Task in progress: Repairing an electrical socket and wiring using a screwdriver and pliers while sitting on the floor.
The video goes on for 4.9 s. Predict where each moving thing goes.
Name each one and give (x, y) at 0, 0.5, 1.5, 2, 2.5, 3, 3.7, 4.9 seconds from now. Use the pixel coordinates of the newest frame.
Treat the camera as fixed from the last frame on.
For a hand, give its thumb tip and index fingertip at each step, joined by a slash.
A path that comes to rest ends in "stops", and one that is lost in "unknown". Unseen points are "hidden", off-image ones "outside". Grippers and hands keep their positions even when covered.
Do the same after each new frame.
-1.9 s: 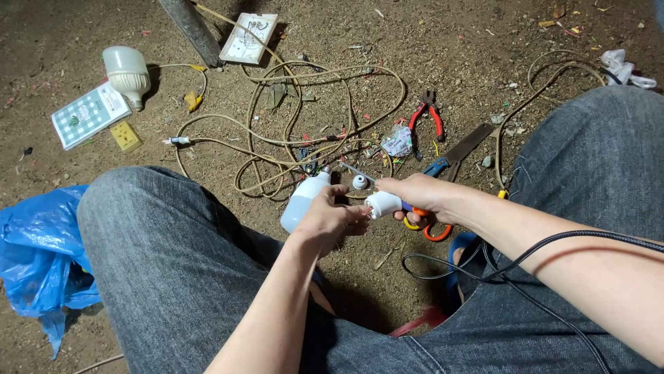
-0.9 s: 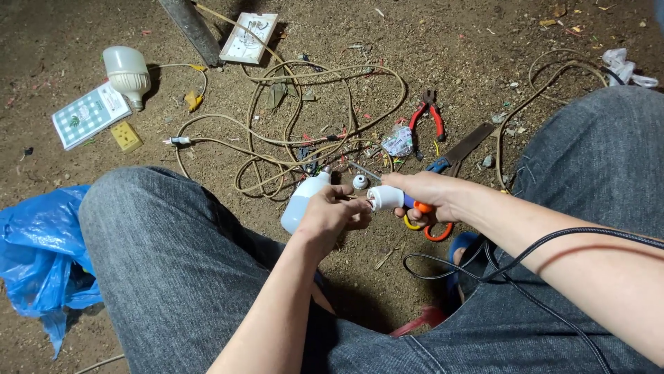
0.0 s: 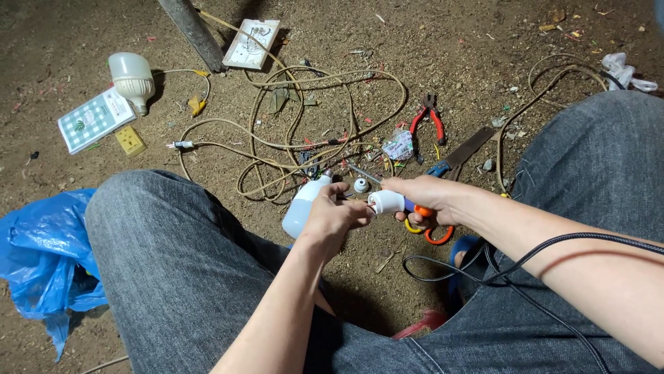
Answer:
white lamp socket with short red wires: (386, 202) (385, 202) (385, 198) (385, 201) (391, 197) (386, 198) (393, 201) (372, 195)
screwdriver with orange and purple handle: (389, 189) (388, 187) (387, 185) (387, 187) (392, 194) (384, 184) (393, 197) (379, 172)
left hand: (368, 211)/(344, 189) (368, 205)/(346, 197) (364, 202)/(350, 200) (367, 209)/(342, 193) (372, 206)/(359, 176) (365, 204)/(345, 198) (374, 208)/(360, 172) (358, 206)/(348, 203)
right hand: (385, 186)/(393, 201) (383, 186)/(394, 201) (380, 179)/(393, 195) (380, 183)/(394, 198) (388, 182)/(396, 199) (378, 179)/(390, 196) (390, 192)/(397, 209) (377, 188)/(376, 188)

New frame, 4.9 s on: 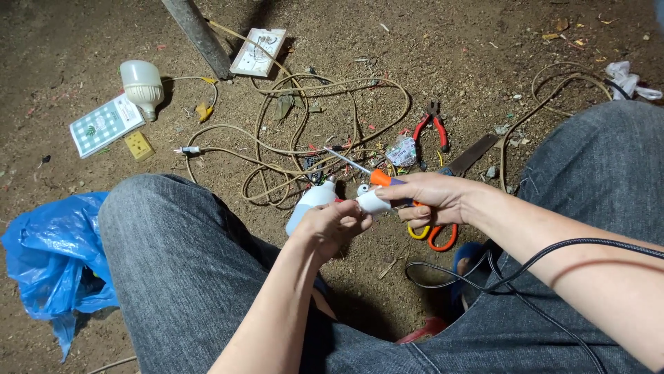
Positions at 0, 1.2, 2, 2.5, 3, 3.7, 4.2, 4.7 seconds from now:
white lamp socket with short red wires: (373, 202) (377, 210) (391, 205) (375, 207) (391, 204) (392, 199) (386, 199) (376, 176)
screwdriver with orange and purple handle: (381, 179) (375, 180) (392, 199) (378, 179) (391, 195) (393, 193) (388, 179) (384, 174)
left hand: (360, 212)/(349, 209) (357, 208)/(352, 203) (368, 207)/(350, 184) (358, 212)/(355, 211) (377, 209)/(360, 190) (372, 205)/(357, 175) (366, 204)/(343, 194) (369, 163)/(344, 161)
right hand: (379, 195)/(378, 194) (371, 191)/(377, 198) (387, 197)/(392, 215) (377, 191)/(380, 199) (389, 193)/(396, 211) (395, 191)/(397, 209) (389, 183)/(389, 200) (378, 165)/(370, 182)

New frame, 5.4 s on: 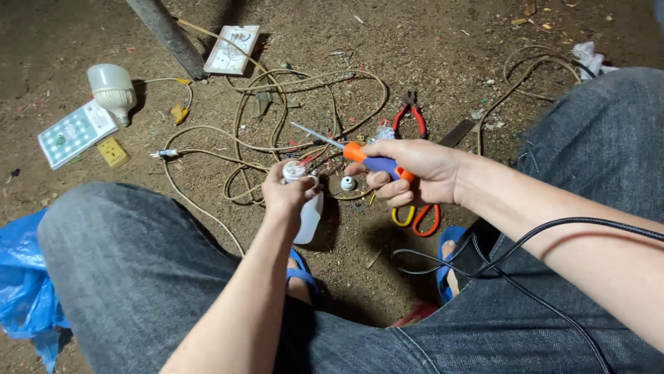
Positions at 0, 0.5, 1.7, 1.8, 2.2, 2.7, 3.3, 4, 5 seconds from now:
white lamp socket with short red wires: (296, 173) (277, 177) (271, 180) (271, 179) (274, 184) (276, 186) (276, 187) (270, 192) (269, 192)
screwdriver with orange and purple handle: (355, 152) (343, 187) (346, 194) (346, 193) (349, 192) (350, 194) (351, 201) (352, 197) (351, 209)
left hand: (311, 181)/(293, 162) (265, 163)/(272, 168) (258, 170)/(268, 174) (259, 171)/(268, 176) (264, 175)/(270, 180) (264, 179)/(275, 181) (270, 180)/(276, 185) (261, 184)/(269, 190) (263, 187)/(270, 191)
right hand: (363, 149)/(355, 168) (345, 178)/(345, 204) (349, 187)/(344, 211) (350, 186)/(345, 210) (356, 182)/(359, 198) (356, 185)/(350, 202) (352, 195)/(349, 216) (361, 198)/(368, 200) (352, 219)/(361, 208)

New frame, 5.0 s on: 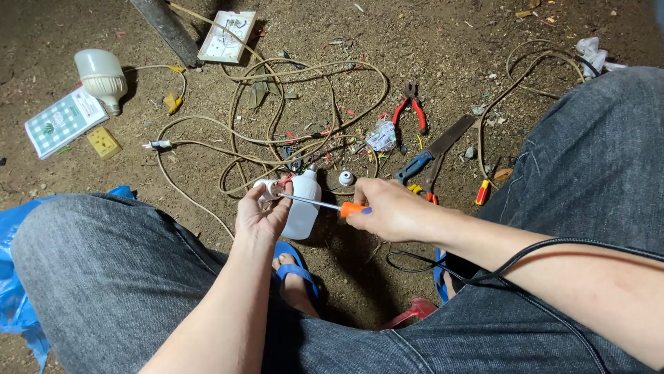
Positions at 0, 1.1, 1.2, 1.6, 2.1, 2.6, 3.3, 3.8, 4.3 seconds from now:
right hand: (352, 220)/(361, 209) (364, 214)/(366, 225) (363, 220)/(368, 217) (361, 221)/(365, 219) (365, 219)/(369, 216) (366, 220)/(371, 212) (365, 221)/(371, 215) (367, 230)/(371, 218) (364, 220)/(372, 215)

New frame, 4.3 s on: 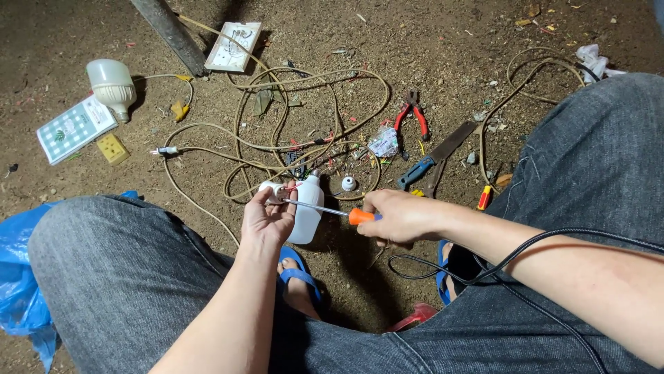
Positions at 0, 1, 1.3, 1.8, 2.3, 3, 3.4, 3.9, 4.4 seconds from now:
white lamp socket with short red wires: (273, 193) (268, 192) (268, 191) (267, 191) (269, 193) (270, 191) (272, 196) (276, 198) (286, 201)
screwdriver with orange and purple handle: (359, 216) (356, 208) (357, 203) (356, 197) (354, 194) (347, 213) (352, 216) (351, 229) (359, 236)
left hand: (267, 187)/(277, 189) (260, 187)/(270, 190) (261, 186)/(270, 189) (259, 186)/(268, 188) (261, 189)/(271, 192) (263, 186)/(270, 188) (265, 190)/(275, 193) (270, 192)/(278, 195) (278, 198)/(287, 203)
right hand: (366, 222)/(373, 217) (365, 210)/(366, 205) (368, 205)/(369, 205) (369, 198)/(365, 190) (375, 186)/(359, 187) (353, 205)/(350, 229) (358, 223)/(363, 224) (349, 237)/(359, 243) (361, 227)/(359, 253)

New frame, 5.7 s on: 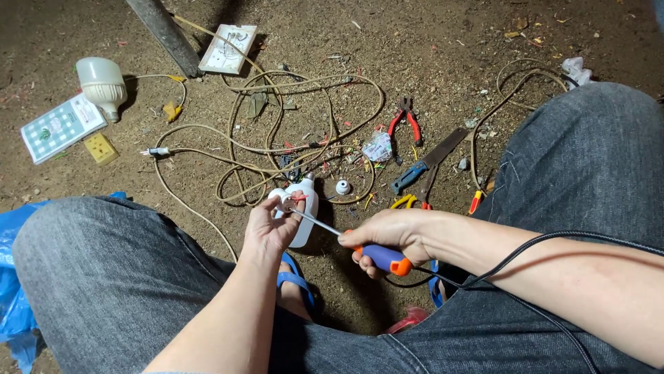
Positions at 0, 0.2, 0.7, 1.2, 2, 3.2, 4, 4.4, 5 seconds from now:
white lamp socket with short red wires: (282, 201) (282, 199) (285, 197) (286, 198) (285, 199) (288, 203) (287, 202) (287, 204) (299, 188)
screwdriver with orange and purple handle: (351, 240) (353, 245) (354, 248) (353, 250) (352, 247) (353, 249) (356, 245) (353, 248) (371, 167)
left hand: (273, 197)/(274, 205) (273, 194)/(275, 200) (276, 192)/(279, 196) (276, 193)/(280, 198) (275, 195)/(277, 201) (279, 199)/(281, 205) (277, 198)/(279, 207) (277, 200)/(279, 209) (289, 178)/(294, 185)
right hand: (343, 230)/(348, 249) (345, 232)/(350, 253) (344, 235)/(349, 257) (344, 236)/(350, 258) (340, 236)/(348, 255) (375, 229)/(378, 252) (350, 228)/(352, 255) (346, 227)/(348, 256) (350, 184)/(360, 177)

